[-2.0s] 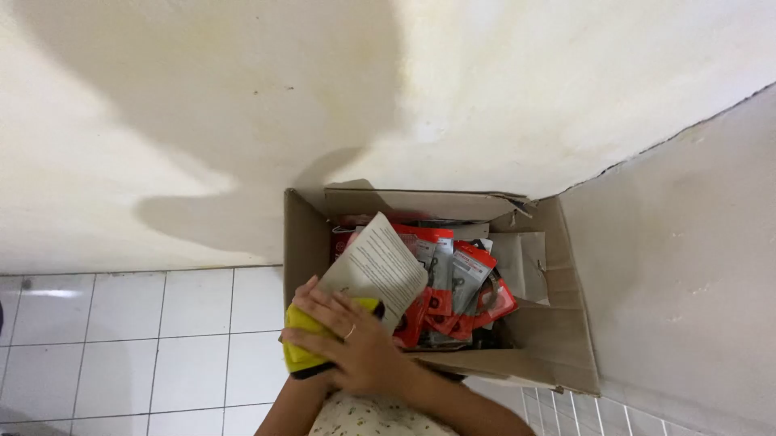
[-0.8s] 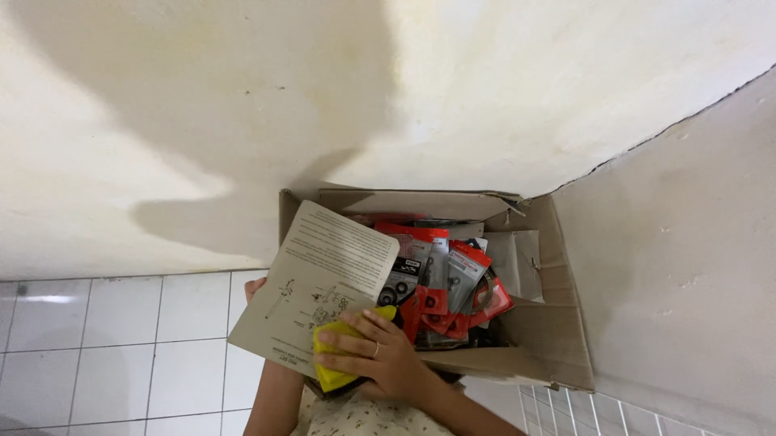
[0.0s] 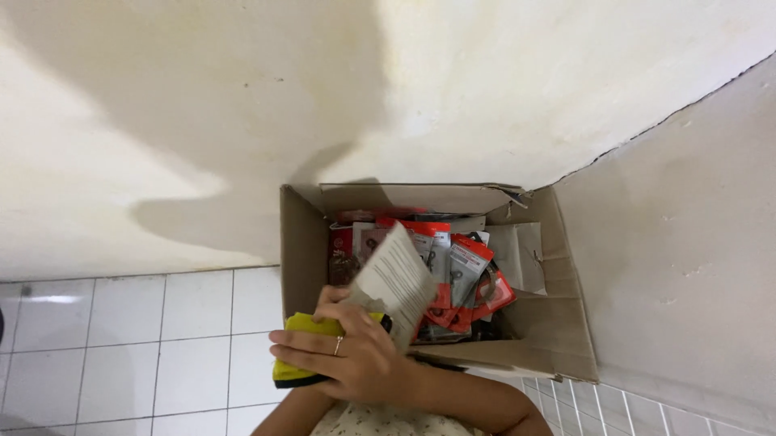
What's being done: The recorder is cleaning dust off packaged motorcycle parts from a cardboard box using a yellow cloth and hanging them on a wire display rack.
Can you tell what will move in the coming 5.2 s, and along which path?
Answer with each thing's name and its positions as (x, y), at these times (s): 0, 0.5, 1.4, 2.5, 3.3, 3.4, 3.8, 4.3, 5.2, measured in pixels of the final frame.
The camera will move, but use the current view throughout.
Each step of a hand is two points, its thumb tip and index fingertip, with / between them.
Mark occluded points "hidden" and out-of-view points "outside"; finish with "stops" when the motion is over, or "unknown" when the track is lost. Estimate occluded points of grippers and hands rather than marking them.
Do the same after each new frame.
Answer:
red brake pad package with grey printed back: (376, 297) (362, 308) (349, 310) (347, 321) (357, 328) (346, 321) (367, 316) (363, 324) (360, 331)
yellow cloth with black trim: (312, 349) (312, 375) (395, 248) (459, 267) (420, 263) (419, 265) (356, 302) (370, 295) (376, 259)
left hand: (359, 305)/(345, 287) (334, 294)/(369, 288) (310, 289)/(354, 270) (300, 300)/(340, 249) (327, 301)/(359, 289) (312, 297)/(355, 264) (335, 293)/(374, 286) (326, 275)/(369, 274) (320, 276)/(366, 267)
right hand: (306, 384)/(279, 354) (300, 419)/(283, 388) (402, 270)/(392, 239) (465, 268)/(466, 239) (423, 271)/(433, 243) (420, 277)/(428, 246) (373, 322)/(357, 287) (381, 320)/(361, 301) (384, 277)/(349, 266)

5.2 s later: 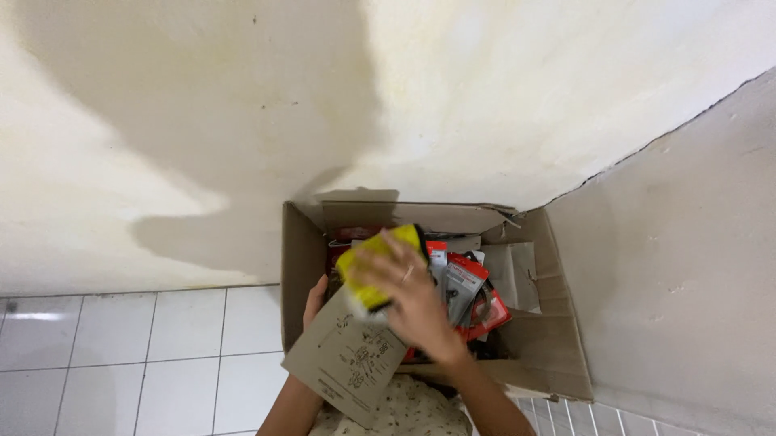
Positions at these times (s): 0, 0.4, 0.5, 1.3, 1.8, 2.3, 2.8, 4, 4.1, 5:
red brake pad package with grey printed back: (356, 337) (355, 325) (354, 320) (370, 311) (337, 291) (333, 302) (360, 323) (368, 333) (362, 332) (356, 310)
yellow cloth with black trim: (380, 266) (376, 288) (358, 311) (330, 343) (354, 347) (379, 340) (365, 307) (385, 284) (397, 272) (323, 379)
left hand: (322, 278)/(367, 274) (315, 272)/(363, 273) (308, 269)/(356, 265) (328, 267)/(373, 266) (301, 268)/(335, 257) (302, 263)/(335, 256) (328, 274)/(371, 275) (348, 308)/(371, 301) (341, 306)/(361, 300) (318, 269)/(362, 268)
right hand: (385, 285)/(354, 270) (394, 315)/(357, 316) (368, 332)/(352, 319) (328, 380)/(295, 369) (350, 377)/(335, 377) (386, 376)/(365, 371) (361, 328)/(342, 318) (387, 280)/(385, 256) (401, 275)/(394, 245) (329, 393)/(304, 409)

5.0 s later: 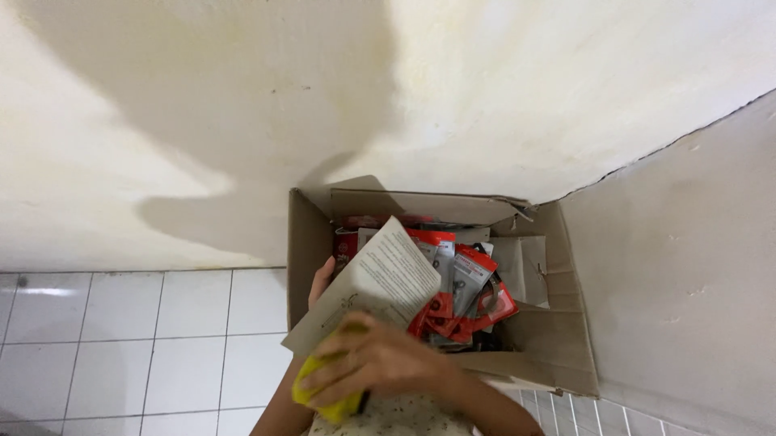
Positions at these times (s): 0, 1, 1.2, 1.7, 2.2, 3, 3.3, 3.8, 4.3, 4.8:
red brake pad package with grey printed back: (364, 305) (372, 315) (362, 310) (360, 288) (359, 289) (362, 292) (372, 292) (366, 316) (364, 309) (359, 316)
yellow cloth with black trim: (331, 374) (366, 302) (386, 270) (356, 328) (332, 373) (384, 298) (335, 323) (378, 286) (385, 289) (391, 272)
left hand: (327, 263)/(370, 263) (347, 261)/(370, 268) (336, 258)/(377, 258) (318, 245)/(367, 242) (333, 267)/(369, 261) (329, 265)/(362, 253) (340, 266)/(370, 271) (334, 267)/(369, 277) (326, 259)/(370, 267) (329, 267)/(368, 271)
right hand: (336, 389)/(312, 403) (386, 317)/(344, 318) (403, 284)/(372, 262) (378, 355)/(352, 320) (335, 395)/(314, 369) (383, 316)/(387, 285) (326, 359)/(332, 303) (401, 282)/(376, 277) (376, 317)/(363, 313) (388, 292)/(366, 286)

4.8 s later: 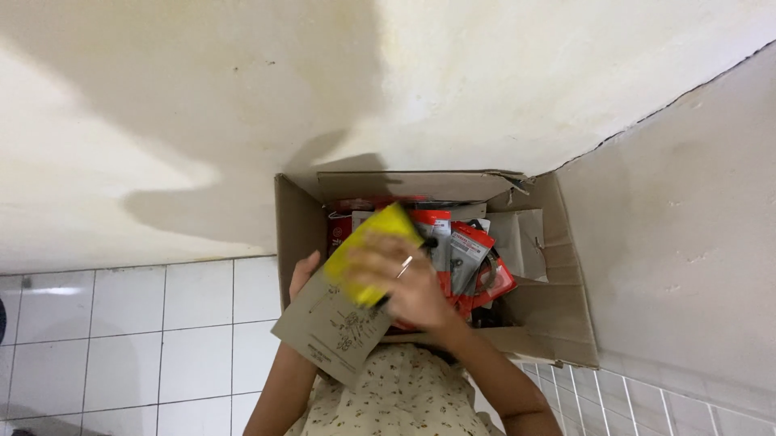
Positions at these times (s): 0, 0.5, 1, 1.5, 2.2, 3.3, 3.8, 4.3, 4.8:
red brake pad package with grey printed back: (349, 299) (348, 300) (323, 279) (322, 281) (327, 273) (325, 260) stops
yellow cloth with black trim: (373, 253) (406, 251) (407, 290) (433, 271) (408, 278) (379, 338) (379, 338) (382, 329) (389, 327)
left hand: (312, 254)/(353, 253) (312, 278)/(333, 272) (279, 272)/(308, 250) (265, 269)/(302, 228) (275, 267)/(307, 235) (269, 262)/(302, 228) (268, 264)/(302, 227) (265, 270)/(298, 226) (265, 274)/(297, 229)
right hand: (374, 273)/(349, 271) (399, 269)/(387, 259) (437, 298)/(406, 283) (434, 252)/(448, 226) (416, 261)/(428, 243) (382, 312)/(393, 292) (380, 312)/(392, 291) (372, 327)/(392, 281) (379, 318)/(397, 279)

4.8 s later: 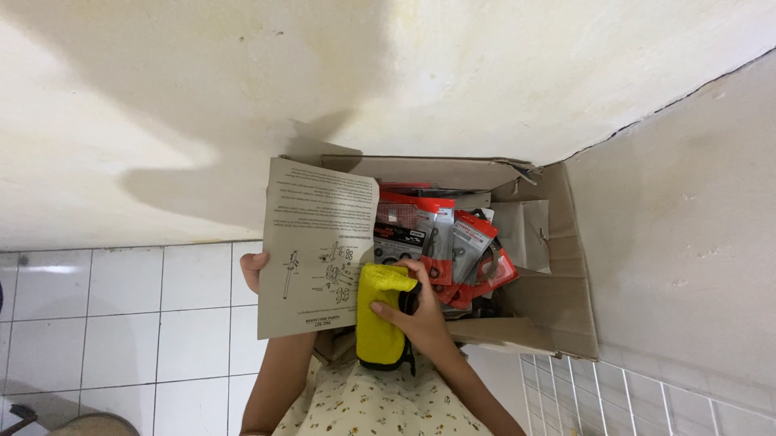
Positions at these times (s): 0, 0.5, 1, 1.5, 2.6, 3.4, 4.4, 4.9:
red brake pad package with grey printed back: (318, 249) (313, 249) (322, 255) (326, 256) (320, 268) (332, 272) (337, 273) (355, 292)
yellow cloth with black trim: (384, 315) (392, 312) (395, 312) (366, 328) (326, 342) (354, 308) (400, 279) (364, 282)
left hand: (258, 259)/(292, 215) (253, 259)/(279, 202) (267, 266)/(299, 216) (296, 276)/(296, 209) (256, 287)/(283, 215) (291, 287)/(288, 210) (290, 289)/(304, 214) (332, 285)/(353, 243)
right hand: (375, 306)/(394, 267) (381, 303)/(401, 266) (382, 302)/(403, 267) (354, 322)/(373, 286) (310, 335)/(329, 282) (341, 298)/(361, 259) (392, 269)/(414, 240) (353, 274)/(375, 233)

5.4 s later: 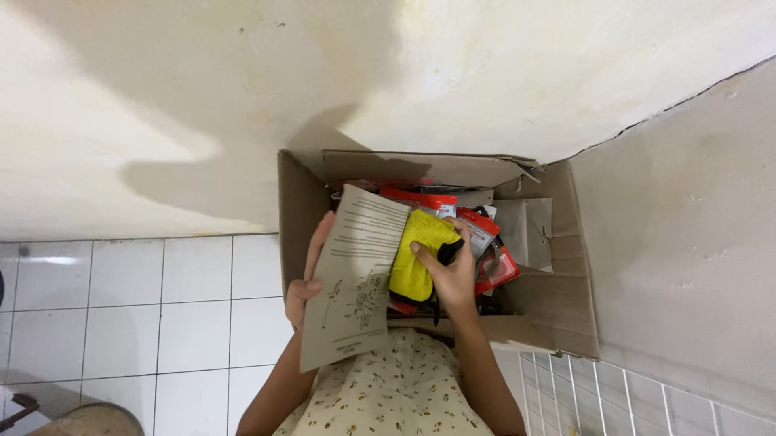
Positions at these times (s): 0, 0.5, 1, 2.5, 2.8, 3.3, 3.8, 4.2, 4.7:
red brake pad package with grey printed back: (352, 277) (371, 293) (360, 297) (355, 256) (345, 242) (334, 242) (339, 242) (334, 234) (336, 232)
yellow cloth with black trim: (421, 257) (427, 252) (439, 242) (375, 316) (419, 274) (382, 268) (393, 255) (370, 293) (350, 323)
left hand: (315, 288)/(330, 215) (362, 309)/(390, 238) (345, 318)/(375, 235) (286, 244)/(351, 227) (302, 236)/(353, 221) (246, 248)/(335, 200) (270, 235)/(333, 209) (263, 249)/(316, 211) (262, 247)/(312, 208)
right hand: (415, 245)/(438, 223) (417, 235)/(442, 200) (434, 230)/(454, 207) (375, 324)/(353, 324) (407, 281)/(414, 257) (391, 293)/(376, 251) (413, 273)/(383, 242) (385, 318)/(368, 276) (363, 339)/(344, 297)

